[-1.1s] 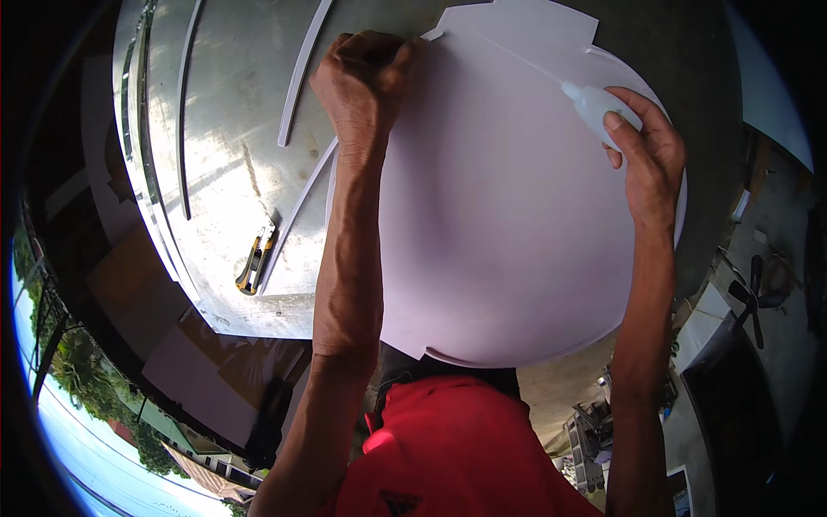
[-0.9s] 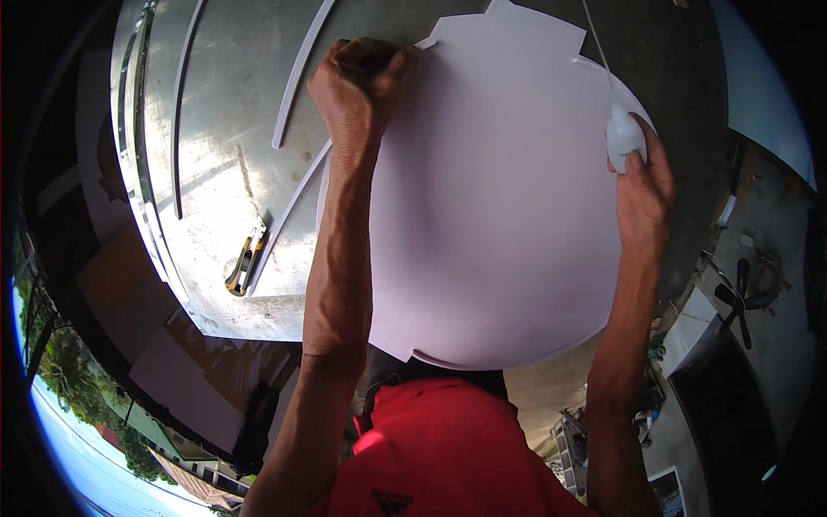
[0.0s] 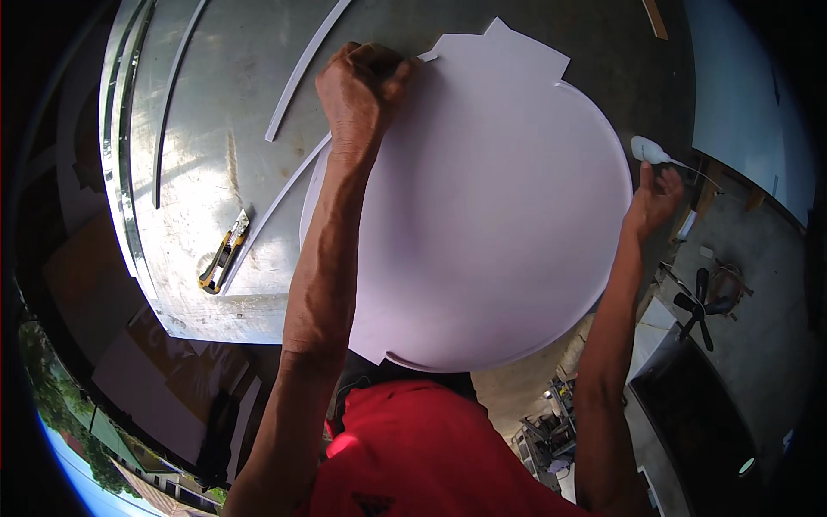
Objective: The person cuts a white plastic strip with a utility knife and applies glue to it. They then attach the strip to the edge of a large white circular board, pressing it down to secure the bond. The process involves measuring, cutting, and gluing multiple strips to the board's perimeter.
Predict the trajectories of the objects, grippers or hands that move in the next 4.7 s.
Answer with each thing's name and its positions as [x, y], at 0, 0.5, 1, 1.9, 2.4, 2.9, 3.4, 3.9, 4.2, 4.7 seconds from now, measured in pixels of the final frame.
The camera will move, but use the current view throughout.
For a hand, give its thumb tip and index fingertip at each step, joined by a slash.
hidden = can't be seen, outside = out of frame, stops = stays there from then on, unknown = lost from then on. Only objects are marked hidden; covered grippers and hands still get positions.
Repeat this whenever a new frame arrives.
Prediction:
long white plastic strip: [322, 145] [324, 145] [321, 165] [295, 180] [306, 172] [306, 168] [304, 167] [303, 165] [302, 164] [298, 160]
left hand: [407, 66]/[392, 59] [406, 69]/[397, 60] [406, 81]/[393, 63] [375, 111]/[376, 92] [383, 105]/[381, 90] [383, 103]/[384, 85] [382, 105]/[386, 84] [385, 109]/[392, 85] [381, 108]/[389, 84] [380, 107]/[385, 88]
right hand: [644, 159]/[659, 162] [443, 59]/[463, 79] [434, 64]/[461, 77] [442, 63]/[465, 78] [442, 64]/[465, 77] [442, 66]/[463, 77] [445, 66]/[465, 79] [442, 66]/[464, 79] [442, 66]/[464, 82] [423, 87]/[416, 64]

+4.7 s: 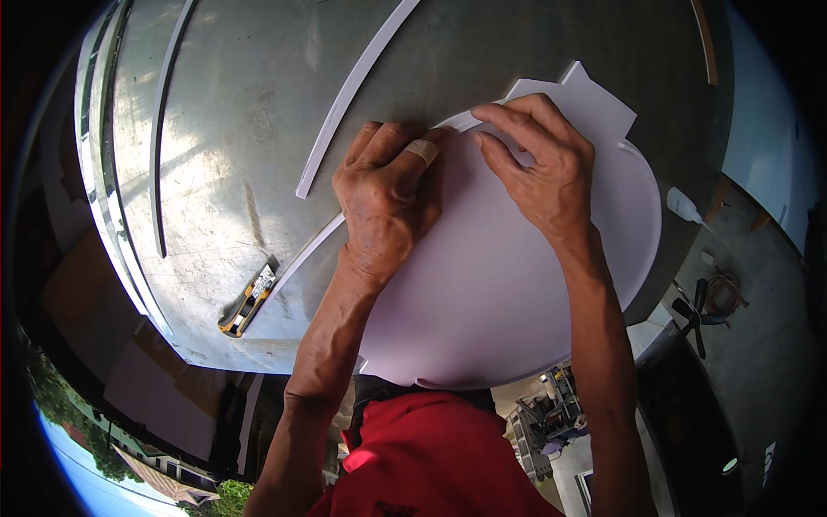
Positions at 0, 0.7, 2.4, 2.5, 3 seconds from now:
right hand: [485, 135]/[483, 112] [480, 128]/[472, 119] [518, 126]/[509, 102] [515, 129]/[505, 105] [502, 142]/[487, 108]

